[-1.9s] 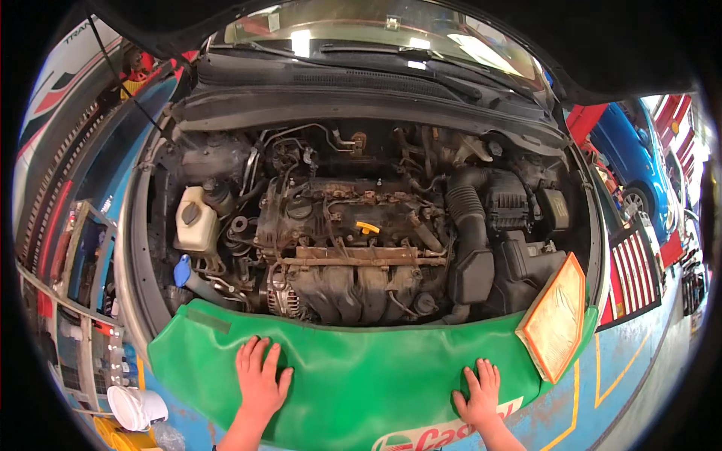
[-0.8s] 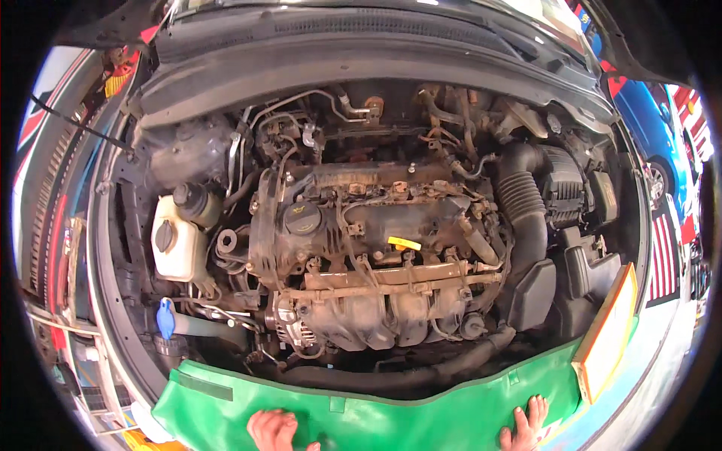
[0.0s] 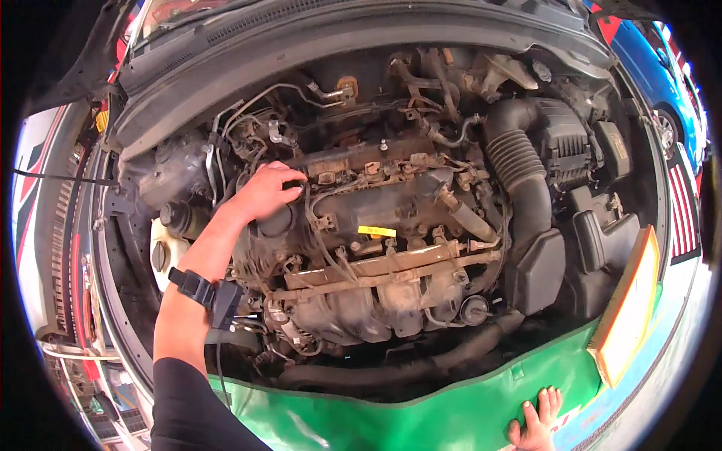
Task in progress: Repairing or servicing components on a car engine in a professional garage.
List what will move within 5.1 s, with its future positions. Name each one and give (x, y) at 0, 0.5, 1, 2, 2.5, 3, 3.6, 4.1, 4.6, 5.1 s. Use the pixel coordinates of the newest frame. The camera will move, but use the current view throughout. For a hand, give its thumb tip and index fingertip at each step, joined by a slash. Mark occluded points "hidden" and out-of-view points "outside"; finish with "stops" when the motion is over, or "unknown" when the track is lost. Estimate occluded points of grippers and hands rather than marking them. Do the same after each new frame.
left hand: (299, 193)/(302, 180) (297, 193)/(301, 177) (297, 191)/(299, 177) (312, 187)/(314, 173) (338, 180)/(342, 162) (343, 180)/(344, 169) (346, 179)/(347, 170) (350, 179)/(352, 166) (363, 171)/(376, 150) (390, 166)/(385, 150)

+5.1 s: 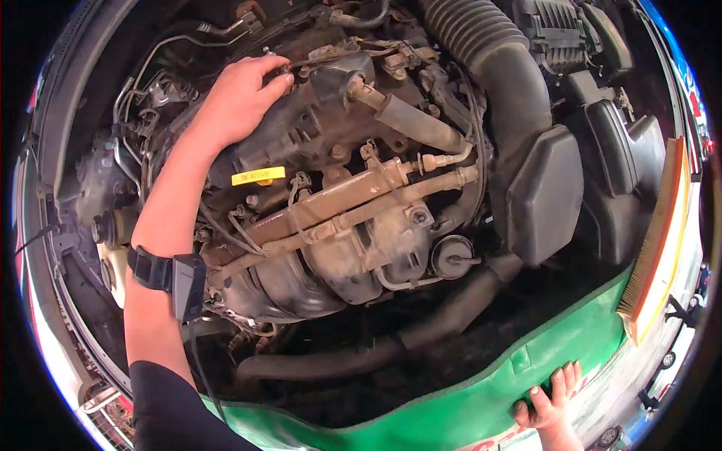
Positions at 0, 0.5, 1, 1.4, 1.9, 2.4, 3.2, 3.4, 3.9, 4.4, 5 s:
black ignition coil connector: (276, 74) (284, 73) (285, 75) (288, 74) (288, 78) (281, 79) (294, 75) (291, 78) (281, 82) (295, 74) (298, 74)
left hand: (287, 79)/(282, 62) (286, 79)/(283, 65) (289, 81)/(288, 68) (294, 81)/(291, 66) (291, 85)/(287, 66) (287, 91)/(281, 73) (297, 88)/(291, 68) (286, 91)/(285, 64) (278, 98)/(281, 67) stops
right hand: (522, 407)/(534, 387) (523, 406)/(535, 387) (520, 404)/(531, 384) (521, 401)/(533, 381) (522, 401)/(535, 381) (522, 404)/(534, 384) (528, 401)/(544, 380) (531, 400)/(547, 379) (348, 79)/(325, 38) (302, 81)/(301, 59) (316, 95)/(303, 73)

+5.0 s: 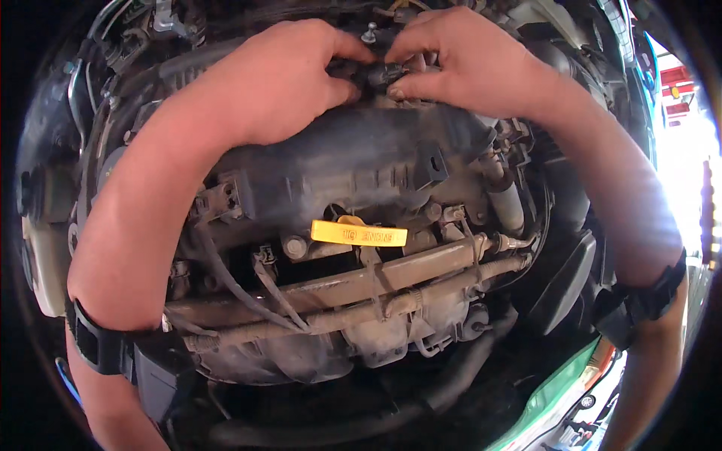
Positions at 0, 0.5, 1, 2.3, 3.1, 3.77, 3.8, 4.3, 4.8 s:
left hand: (342, 92)/(350, 60) (345, 90)/(355, 58) (349, 93)/(356, 61) (345, 96)/(363, 59) (343, 88)/(351, 39) (341, 92)/(347, 59) (340, 92)/(345, 60) (346, 89)/(360, 57) (348, 91)/(367, 55)
right hand: (407, 118)/(383, 78) (402, 86)/(397, 58) (408, 86)/(402, 59) (410, 90)/(405, 65) (388, 91)/(403, 58) (380, 88)/(400, 72) (380, 87)/(400, 71) (388, 91)/(399, 71) (404, 87)/(406, 60)

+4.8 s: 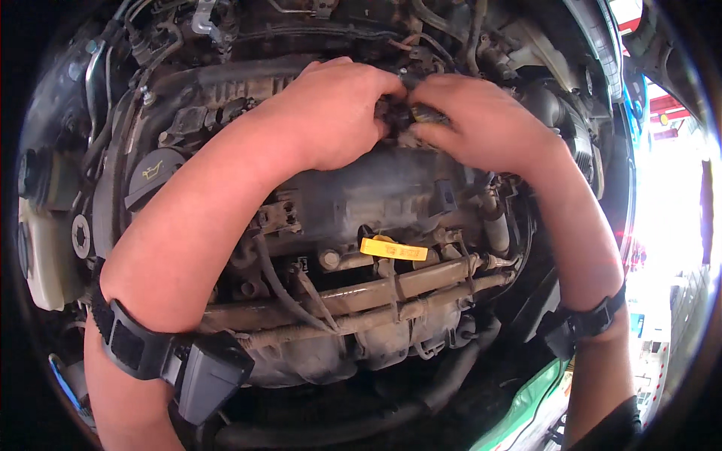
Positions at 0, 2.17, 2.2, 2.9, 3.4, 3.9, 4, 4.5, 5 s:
black ignition coil connector: hidden (461, 118) (461, 118) (454, 126) (448, 126) (442, 123) (443, 120) (437, 120) (436, 119)
left hand: (373, 125)/(391, 94) (385, 111)/(382, 97) (390, 110)/(388, 95) (436, 137)/(442, 110) (429, 135)/(438, 107) (426, 129)/(433, 104) stops
right hand: (422, 127)/(424, 102) (409, 168)/(420, 125) (409, 168)/(421, 124) (471, 142)/(465, 119) (466, 141)/(458, 119) (453, 130)/(451, 130) (457, 128)/(452, 129) (449, 126)/(442, 127) (447, 126)/(442, 126)

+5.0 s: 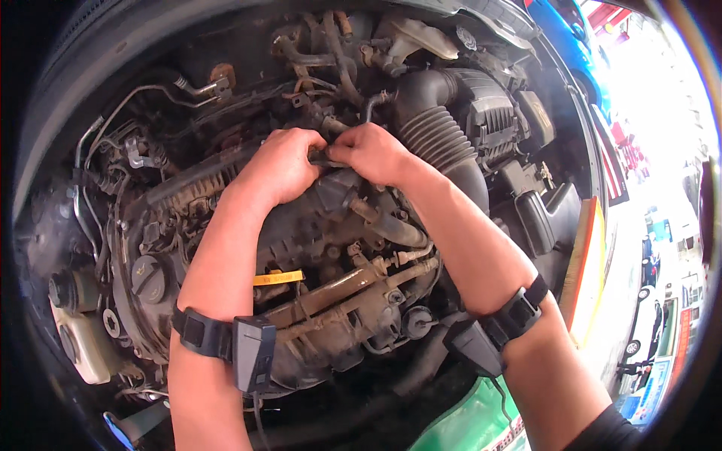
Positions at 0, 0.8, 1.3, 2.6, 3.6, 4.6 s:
black ignition coil connector: (322, 156) (328, 155) (330, 153) (330, 150) (311, 143) (315, 160)
left hand: (311, 166)/(317, 145) (319, 167)/(324, 146) (321, 165)/(327, 144) (315, 166)/(322, 143) (298, 159)/(303, 140) (312, 303)/(306, 233)
right hand: (332, 157)/(336, 156) (327, 156)/(341, 160) (333, 154)/(343, 157) (339, 147)/(340, 147) (327, 150)/(328, 154) (332, 136)/(339, 144)

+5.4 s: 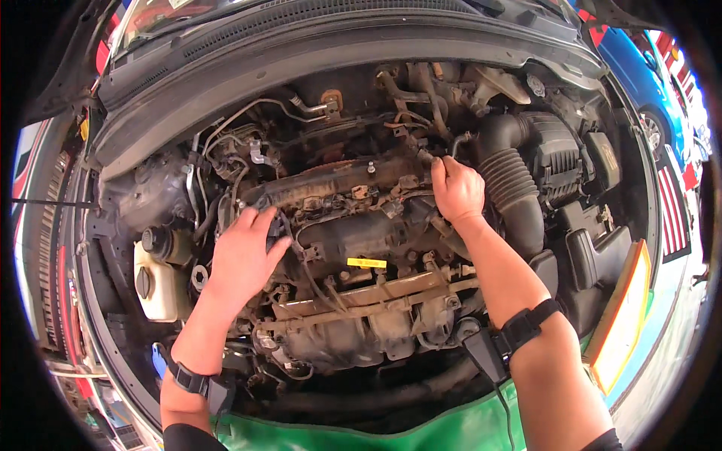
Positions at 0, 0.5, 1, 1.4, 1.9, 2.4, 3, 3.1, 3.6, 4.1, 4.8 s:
dark work glove: hidden hidden hidden (693, 231) (693, 231) (693, 231) (693, 231) (693, 231) (691, 229) (704, 199) (697, 213)
left hand: (282, 244)/(269, 212) (360, 238)/(334, 212) (328, 223)/(320, 206) (342, 296)/(325, 269) (461, 425)/(448, 410) (614, 323)/(617, 307) (618, 305)/(608, 301) (621, 289)/(610, 287) (635, 235)/(625, 236) (677, 192)/(674, 190) (686, 202)/(684, 201)
right hand: (436, 161)/(445, 173) (439, 160)/(447, 173) (447, 311)/(438, 279) outside/(572, 450) outside (579, 407)/(574, 403) (617, 358)/(613, 357) (641, 323)/(638, 323) (689, 233)/(688, 229) (701, 207)/(700, 205) (694, 221)/(694, 221)

